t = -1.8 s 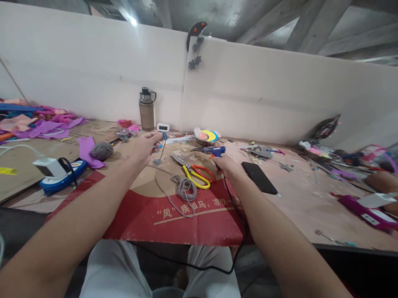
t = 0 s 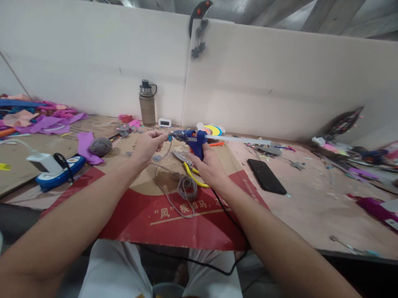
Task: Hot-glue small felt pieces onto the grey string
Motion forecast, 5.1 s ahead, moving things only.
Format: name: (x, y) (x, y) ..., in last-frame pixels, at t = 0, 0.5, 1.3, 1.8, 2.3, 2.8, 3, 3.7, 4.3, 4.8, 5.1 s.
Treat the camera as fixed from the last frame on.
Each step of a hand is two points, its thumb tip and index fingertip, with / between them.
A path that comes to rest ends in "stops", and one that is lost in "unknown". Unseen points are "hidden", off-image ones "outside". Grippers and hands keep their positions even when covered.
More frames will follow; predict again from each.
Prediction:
blue hot glue gun: (195, 140) (196, 139) (206, 134) (199, 137) (198, 139) (209, 155) (219, 159) stops
small teal felt piece: (170, 138) (169, 138) (167, 136) (170, 137) (165, 132) (174, 137) (178, 141) (179, 143) (178, 142) (183, 146) (182, 148)
left hand: (170, 135)/(166, 140) (170, 135)/(166, 139) (168, 133)/(165, 137) (171, 135)/(167, 138) (165, 131)/(162, 134) (174, 136)/(170, 139) (177, 138)/(173, 141) (178, 140)/(176, 143) (178, 139)/(174, 143) (182, 144)/(180, 146) (182, 146)/(180, 148)
right hand: (189, 152)/(188, 145) (190, 152)/(190, 145) (199, 146)/(200, 141) (193, 150)/(193, 143) (193, 151)/(192, 142) (208, 152)/(211, 153) (204, 144)/(203, 143) (182, 153)/(179, 140) (179, 159)/(177, 143) (182, 151)/(190, 143) (187, 148)/(190, 142)

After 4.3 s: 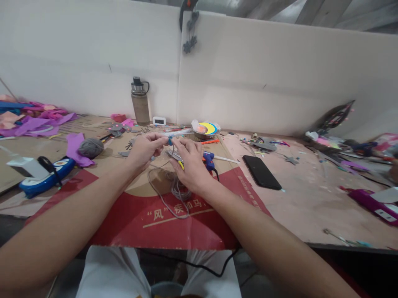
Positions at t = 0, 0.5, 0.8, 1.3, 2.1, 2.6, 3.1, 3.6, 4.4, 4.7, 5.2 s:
small teal felt piece: (170, 141) (176, 145) (175, 147) (176, 150) (179, 153) (177, 154) (180, 155) (179, 154) (177, 148) (173, 146) (145, 122)
left hand: (170, 138)/(167, 143) (174, 143)/(173, 146) (175, 145)/(172, 147) (176, 147)/(175, 150) (178, 150)/(181, 149) (176, 151)/(177, 152) (181, 153)/(181, 153) (180, 152)/(181, 153) (178, 146)/(176, 147) (173, 143)/(171, 144) (141, 121)/(143, 122)
right hand: (172, 159)/(170, 142) (175, 150)/(183, 141) (180, 147)/(183, 141) (180, 146)/(181, 140) (182, 149)/(188, 135) (180, 148)/(185, 138) (182, 150)/(186, 139) (182, 149)/(184, 139) (181, 148)/(188, 140) (183, 147)/(188, 140) (171, 159)/(172, 165)

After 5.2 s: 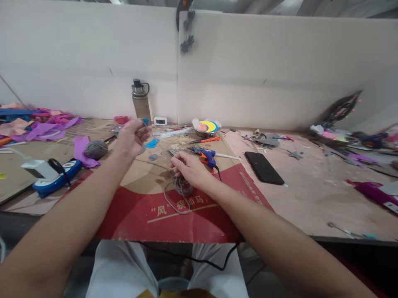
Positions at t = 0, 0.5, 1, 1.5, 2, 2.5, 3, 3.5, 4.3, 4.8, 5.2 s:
blue hot glue gun: (207, 156) (204, 152) (205, 129) (187, 135) (185, 137) (185, 137) (185, 136) (186, 136) (209, 155) stops
small teal felt piece: (146, 123) (152, 125) (159, 133) (163, 136) (164, 136) (161, 135) (163, 136) (160, 133) (164, 133) (167, 136) (167, 138)
left hand: (142, 122)/(143, 122) (148, 124)/(149, 124) (156, 131)/(155, 133) (160, 134)/(158, 135) (162, 135)/(160, 136) (161, 134)/(158, 136) (162, 135)/(159, 137) (158, 133)/(155, 133) (160, 136)/(162, 135) (163, 134)/(164, 136) (166, 135)/(164, 137)
right hand: (172, 158)/(174, 164) (204, 155)/(207, 159) (199, 142)/(200, 133) (185, 150)/(183, 140) (183, 150)/(182, 140) (183, 149)/(182, 140) (183, 150)/(181, 138) (183, 150)/(182, 138) (196, 141)/(199, 142) (168, 138)/(171, 140) (172, 137)/(173, 141)

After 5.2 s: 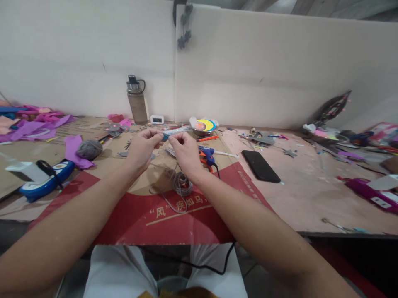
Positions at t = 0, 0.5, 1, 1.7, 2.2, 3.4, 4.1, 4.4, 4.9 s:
blue hot glue gun: (207, 154) (207, 154) (207, 154) (207, 154) (207, 154) (207, 154) (207, 154) (200, 150) (198, 126)
small teal felt piece: (165, 137) (167, 139) (168, 139) (174, 143) (172, 145) (171, 146) (141, 123) (146, 124) (150, 129)
grey string: (182, 184) (182, 184) (182, 184) (182, 183) (182, 183) (182, 184) (151, 209) (180, 184) (179, 185)
left hand: (164, 135)/(162, 137) (167, 137)/(164, 138) (168, 137)/(165, 138) (173, 143)/(175, 142) (171, 146)/(174, 145) (172, 144)/(172, 147) (137, 121)/(139, 122) (144, 122)/(144, 124) (149, 128)/(147, 130)
right hand: (170, 137)/(171, 140) (173, 137)/(174, 142) (172, 136)/(172, 137) (178, 139)/(177, 143) (175, 142)/(175, 146) (174, 141)/(176, 144) (153, 161)/(153, 166) (201, 152)/(201, 151) (195, 140)/(193, 136)

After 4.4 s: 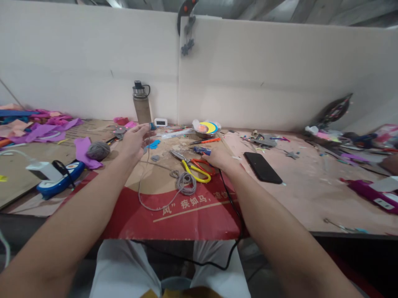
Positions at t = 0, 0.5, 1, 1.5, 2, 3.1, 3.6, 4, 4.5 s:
blue hot glue gun: (203, 151) (202, 129) (189, 134) (187, 134) (186, 135) (186, 135) (186, 135) (186, 135) (205, 139)
small teal felt piece: (152, 127) (156, 131) (163, 135) stops
left hand: (150, 125)/(150, 126) (155, 130)/(153, 132) (162, 135)/(159, 137) stops
right hand: (204, 153)/(204, 153) (199, 142)/(197, 138) (184, 145)/(183, 131) (183, 147)/(183, 134) (183, 148)/(181, 135) (183, 148)/(182, 136) (183, 148)/(181, 135) (182, 148)/(182, 136) (200, 146)/(201, 145)

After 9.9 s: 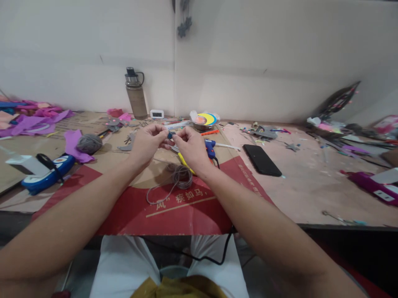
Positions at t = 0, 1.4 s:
right hand: (175, 135)/(177, 140) (178, 138)/(185, 140)

